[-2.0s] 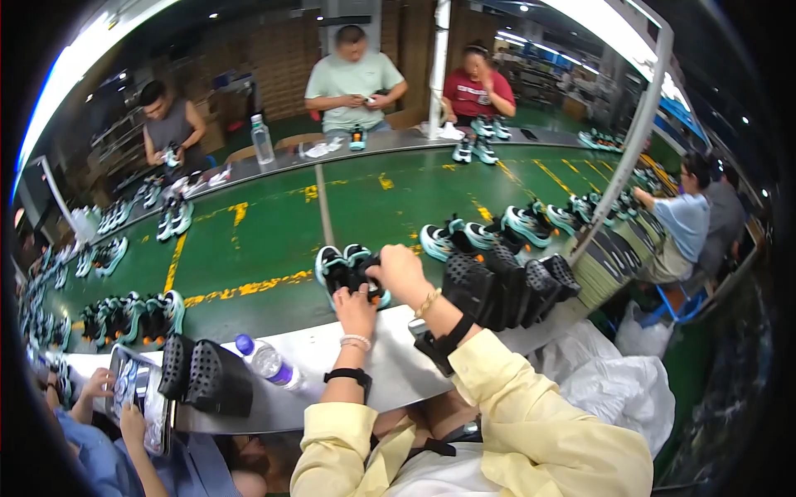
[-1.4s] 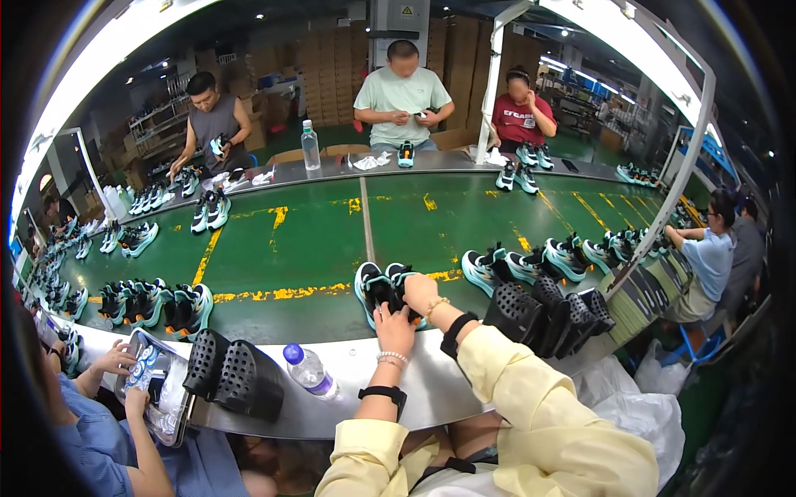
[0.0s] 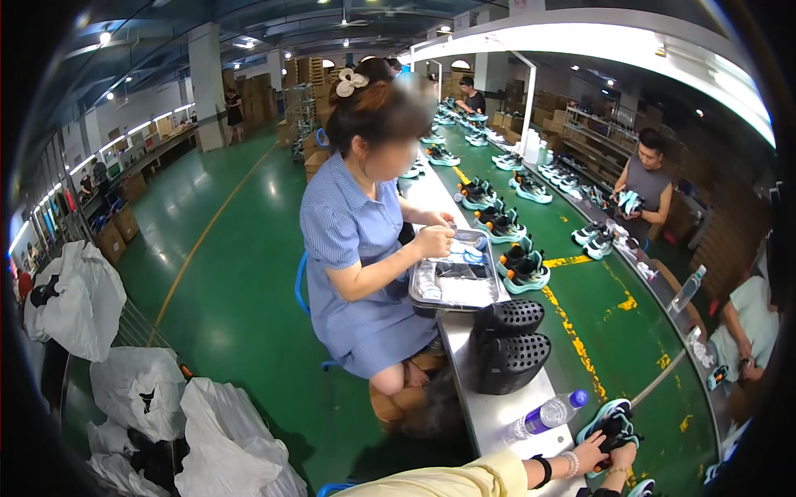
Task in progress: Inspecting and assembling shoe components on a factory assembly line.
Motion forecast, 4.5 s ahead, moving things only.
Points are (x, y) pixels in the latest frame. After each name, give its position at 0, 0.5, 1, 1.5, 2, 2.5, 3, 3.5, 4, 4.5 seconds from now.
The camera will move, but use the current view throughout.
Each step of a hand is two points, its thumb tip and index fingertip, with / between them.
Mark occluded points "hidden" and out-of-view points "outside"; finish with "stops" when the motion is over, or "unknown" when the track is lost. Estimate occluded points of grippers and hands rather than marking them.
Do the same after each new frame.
black and mint sneaker: outside outside outside outside (627, 492) (622, 491) (623, 486) (628, 477) (624, 478) (619, 474)
black perforated shoe insert: hidden hidden hidden hidden hidden hidden hidden outside (624, 483) (621, 475)
left hand: (598, 464)/(601, 458) (599, 458)/(607, 448) (630, 488)/(634, 482) outside outside/(608, 496) (623, 492)/(640, 480) (598, 493)/(613, 488) outside/(622, 474) outside/(612, 483) outside/(610, 486)
right hand: (610, 449)/(618, 447) (605, 495)/(609, 484) unknown

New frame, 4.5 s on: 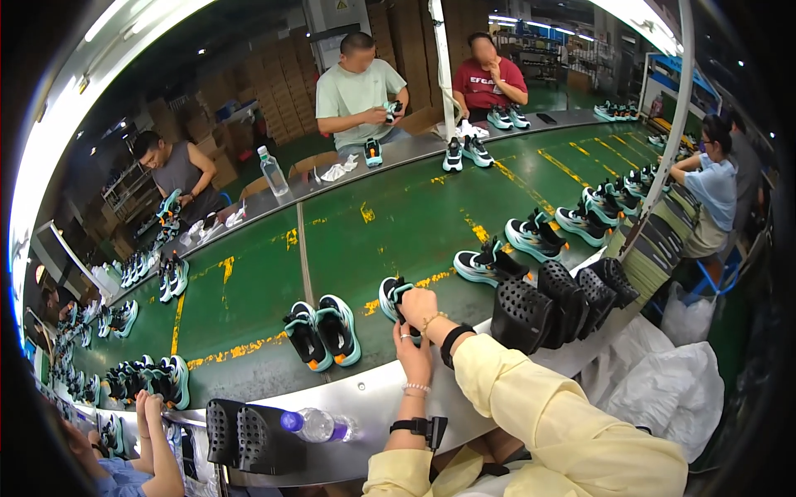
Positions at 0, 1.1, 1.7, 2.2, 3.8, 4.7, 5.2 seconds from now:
black and mint sneaker: (399, 307) (439, 322) stops
black and mint sneaker: (489, 266) (489, 266) (470, 271) (431, 304) (422, 298) (443, 308) (443, 308)
black perforated shoe insert: hidden (620, 281) (620, 272) (550, 286) hidden hidden hidden
left hand: (423, 337)/(409, 322) (462, 291)/(463, 274) (475, 299)/(470, 283) (430, 331)/(425, 318) (422, 334)/(412, 325) (424, 348)/(422, 344) (423, 350)/(426, 345)
right hand: (399, 305)/(409, 304) (626, 292)/(637, 279) (620, 292)/(637, 275) (563, 292)/(570, 279) (404, 303)/(405, 304) (472, 393)/(467, 389) (478, 389)/(471, 387)

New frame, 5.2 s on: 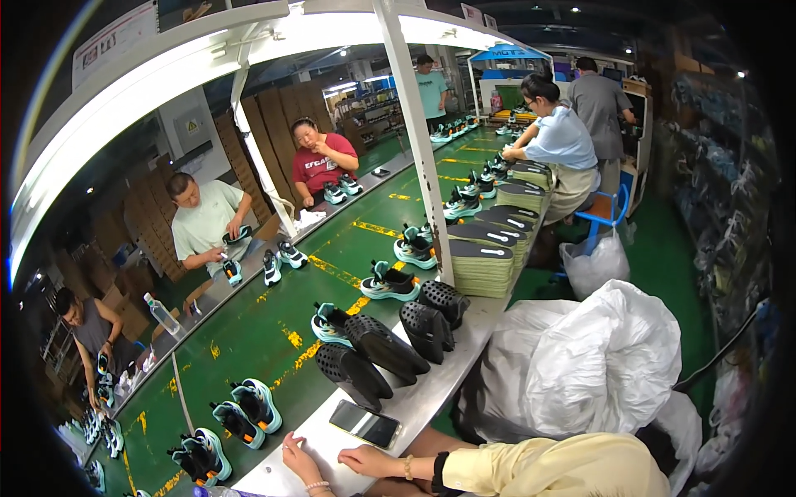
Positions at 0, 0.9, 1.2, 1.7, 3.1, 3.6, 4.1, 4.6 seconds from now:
left hand: (287, 439)/(294, 435) (287, 447)/(293, 440) (282, 445)/(293, 442) (281, 443)/(296, 442) (286, 434)/(303, 436) (288, 431)/(304, 432) (290, 429)/(309, 432) (293, 426)/(311, 429)
right hand: (342, 460)/(340, 459) (343, 461)/(342, 458) (345, 461)/(343, 458) (347, 459)/(346, 456) (353, 449)/(349, 445) (358, 444)/(357, 441) (360, 441)/(360, 438) (364, 438)/(363, 434)

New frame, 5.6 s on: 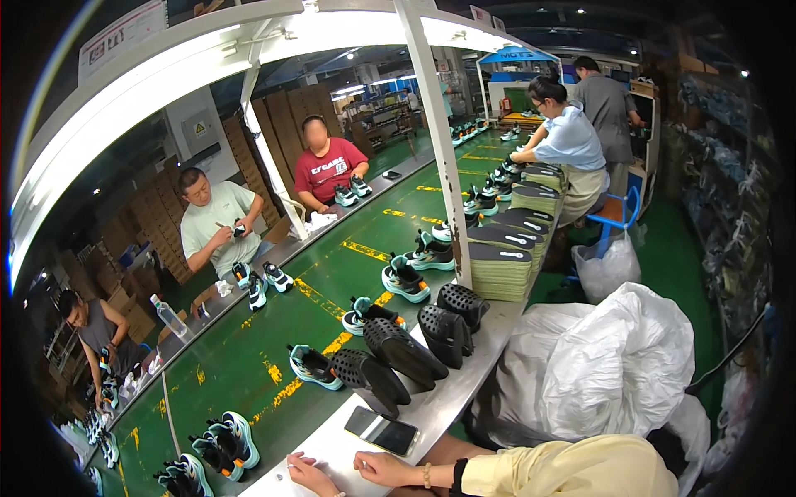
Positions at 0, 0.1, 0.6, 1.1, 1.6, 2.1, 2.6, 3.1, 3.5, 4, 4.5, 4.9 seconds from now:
black and mint sneaker: (315, 367) (315, 367) (315, 367) (315, 367) (315, 367) (315, 367) (310, 370) (315, 380) (309, 381) (317, 391) stops
black perforated shoe insert: hidden hidden hidden hidden hidden hidden (466, 290) (457, 293) (313, 380) (319, 389) hidden hidden
left hand: (290, 454)/(307, 454) (290, 454)/(308, 454) (294, 452)/(312, 453) (298, 450)/(314, 450) (299, 450)/(317, 451) (301, 452)/(304, 445) (335, 383)/(315, 370) (340, 394)/(333, 390) (326, 391)/(313, 386) (303, 375)/(303, 377) (299, 376)/(301, 381) (303, 380)/(306, 385)
right hand: (362, 471)/(358, 465) (362, 470)/(359, 465) (364, 468)/(363, 463) (368, 464)/(366, 459) (368, 463)/(370, 458) (426, 352)/(416, 367) (458, 307)/(474, 300) (461, 299)/(481, 289) (316, 375)/(337, 358) (308, 384)/(318, 372) (308, 387)/(319, 385) (314, 386)/(319, 390)

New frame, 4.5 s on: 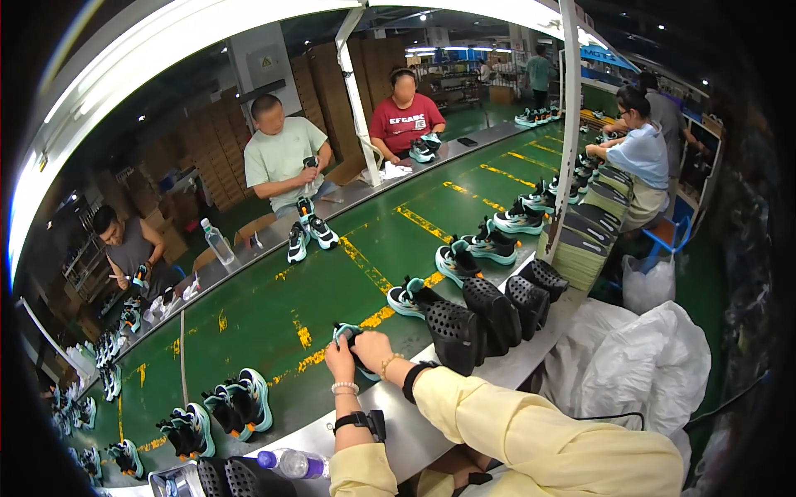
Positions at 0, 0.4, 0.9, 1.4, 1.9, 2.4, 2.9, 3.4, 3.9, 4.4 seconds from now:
black and mint sneaker: (413, 299) (413, 299) (413, 299) (413, 299) (410, 305) (393, 326) (375, 338) (367, 339) stops
black perforated shoe insert: hidden hidden hidden (543, 268) (548, 272) (569, 251) (407, 303) (365, 338) hidden hidden
left hand: (341, 335)/(341, 340) (344, 340)/(345, 345) (351, 341)/(344, 338) (364, 353)/(339, 344) (413, 321)/(408, 305) (408, 350)/(396, 347) (389, 361)/(379, 349) (387, 366)/(375, 356) stops
right hand: (349, 349)/(360, 349) (354, 348)/(358, 353) (353, 367)/(363, 366) (549, 275)/(550, 266) (556, 282)/(563, 264) (570, 268)/(577, 252) (418, 317)/(430, 307) (368, 347)/(375, 340) (367, 334)/(369, 334) (366, 338)/(368, 336)

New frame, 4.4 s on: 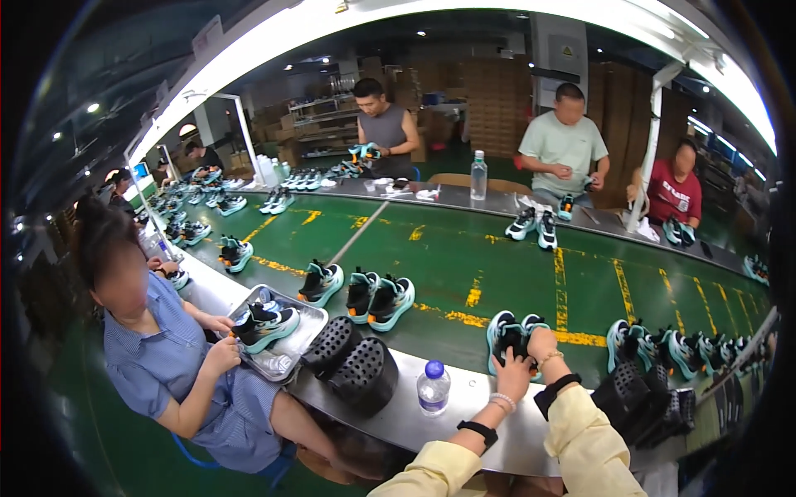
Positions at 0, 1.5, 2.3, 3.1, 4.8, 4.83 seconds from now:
black and mint sneaker: (535, 339) (491, 334) stops
black and mint sneaker: (623, 344) (610, 344) (609, 343) (550, 340) (547, 352) (545, 352)
black and mint sneaker: (650, 349) (650, 349) (649, 348) (590, 354) stops
black perforated shoe insert: hidden (682, 411) (682, 411) (684, 406) (555, 349) (552, 349)
left hand: (528, 370)/(527, 360) (611, 364)/(615, 354) (634, 366)/(654, 351) (589, 355)/(574, 354) (545, 336)/(535, 321) (549, 335)/(539, 319)

